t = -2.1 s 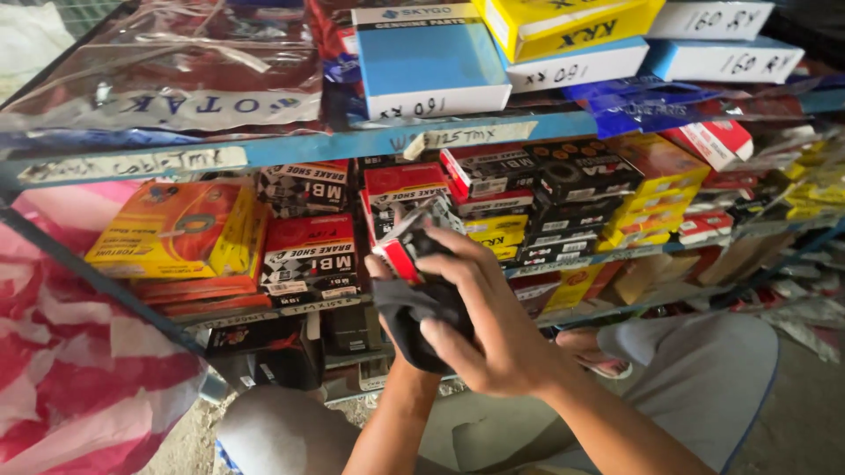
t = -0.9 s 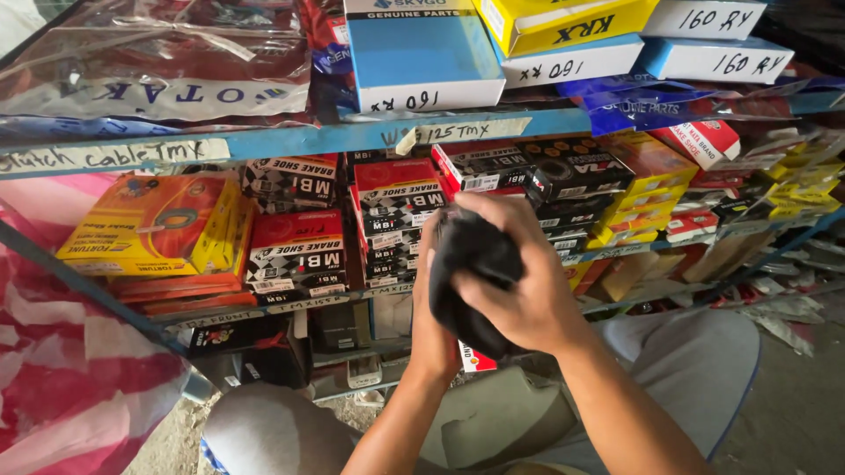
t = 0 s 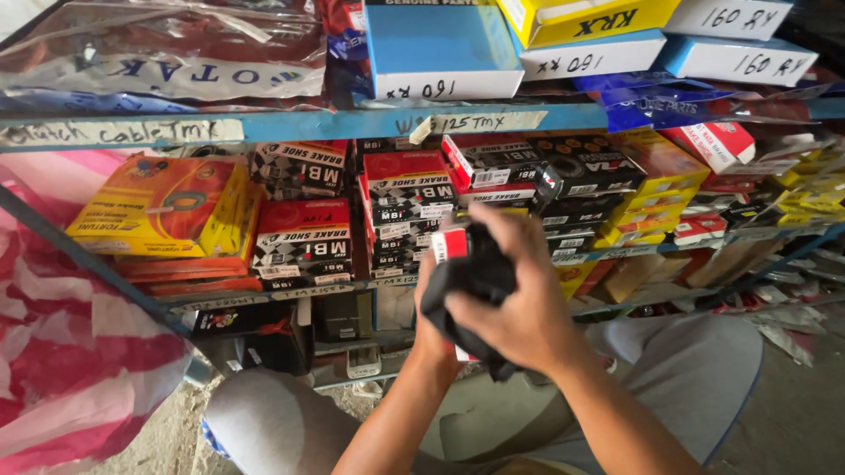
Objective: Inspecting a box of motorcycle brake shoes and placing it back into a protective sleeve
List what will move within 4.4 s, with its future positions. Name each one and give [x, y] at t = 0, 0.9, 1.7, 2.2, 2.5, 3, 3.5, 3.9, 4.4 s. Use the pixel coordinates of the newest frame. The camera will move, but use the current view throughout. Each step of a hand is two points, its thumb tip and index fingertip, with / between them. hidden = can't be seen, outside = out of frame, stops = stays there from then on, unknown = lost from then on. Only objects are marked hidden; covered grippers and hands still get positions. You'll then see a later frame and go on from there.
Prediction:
red MBI brake shoe box: [456, 261] [438, 268] [442, 256] [452, 285] [460, 307] [460, 305] [462, 335] [460, 307] [445, 295]
black cloth: [473, 290] [460, 337] [470, 321] [540, 337] [532, 355] [550, 330] [554, 298] [532, 349] [516, 373]
left hand: [439, 245]/[457, 209] [413, 238]/[439, 207] [384, 266]/[424, 242] [394, 248]/[426, 235] [421, 254]/[433, 269] [424, 257]/[440, 273] [437, 268]/[432, 269] [431, 259]/[443, 228] [410, 250]/[423, 221]
right hand: [454, 297]/[474, 209] [442, 338]/[465, 245] [463, 307]/[496, 231] [526, 324]/[521, 247] [527, 265]/[510, 235] [531, 320]/[525, 236] [529, 280]/[541, 210] [515, 323]/[516, 246] [492, 335]/[495, 256]

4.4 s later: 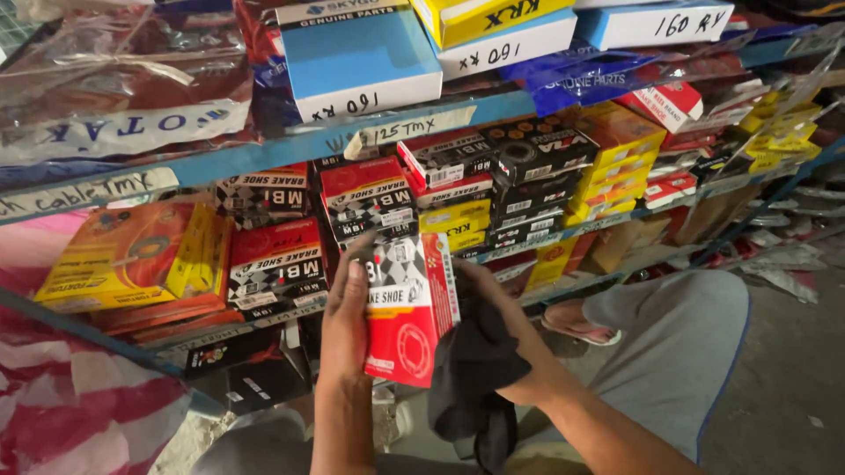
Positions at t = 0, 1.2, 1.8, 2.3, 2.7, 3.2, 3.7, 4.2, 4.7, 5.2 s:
red MBI brake shoe box: [407, 306] [396, 274] [396, 273] [406, 265] [406, 268] [396, 314] [412, 343] [402, 362] [395, 371] [404, 338]
black cloth: [475, 376] [477, 347] [412, 360] [429, 321] [447, 321] [442, 326] [411, 282] [355, 314] [330, 320] [350, 268]
left hand: [364, 268]/[375, 236] [336, 262]/[339, 255] [353, 260]/[372, 271] [359, 271]/[384, 270] [349, 268]/[366, 262] [364, 286]/[402, 263] [377, 306]/[415, 289] [345, 314]/[369, 311] [349, 305]/[376, 275] [354, 318]/[381, 296]
right hand: [447, 342]/[441, 262] [453, 305]/[434, 245] [426, 298]/[403, 278] [431, 277]/[430, 223] [418, 303]/[455, 224] [400, 320]/[430, 255] [392, 285]/[401, 228] [336, 323]/[318, 269] [298, 313]/[310, 279] [347, 268]/[347, 258]

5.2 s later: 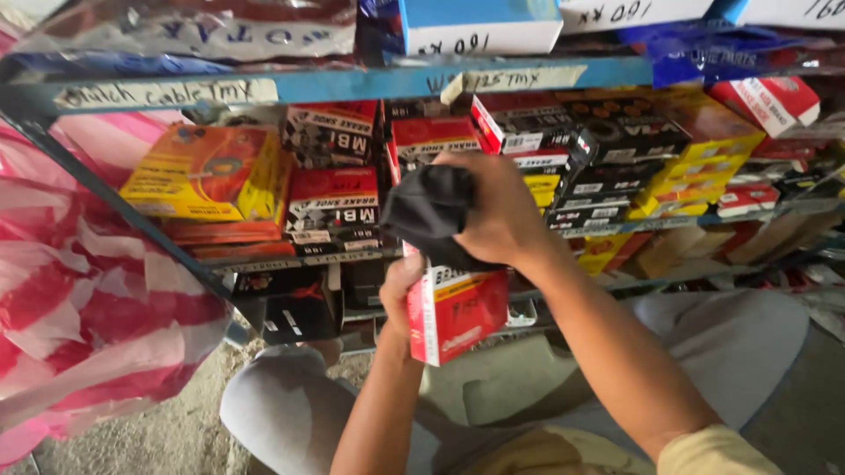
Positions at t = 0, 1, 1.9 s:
red MBI brake shoe box: [456, 297] [380, 281] [312, 233]
black cloth: [433, 214] [497, 353] [377, 323]
left hand: [410, 268]/[439, 252] [435, 322]/[340, 261] [300, 297]/[235, 220]
right hand: [429, 214]/[433, 203] [465, 307]/[456, 290] [363, 316]/[360, 247]

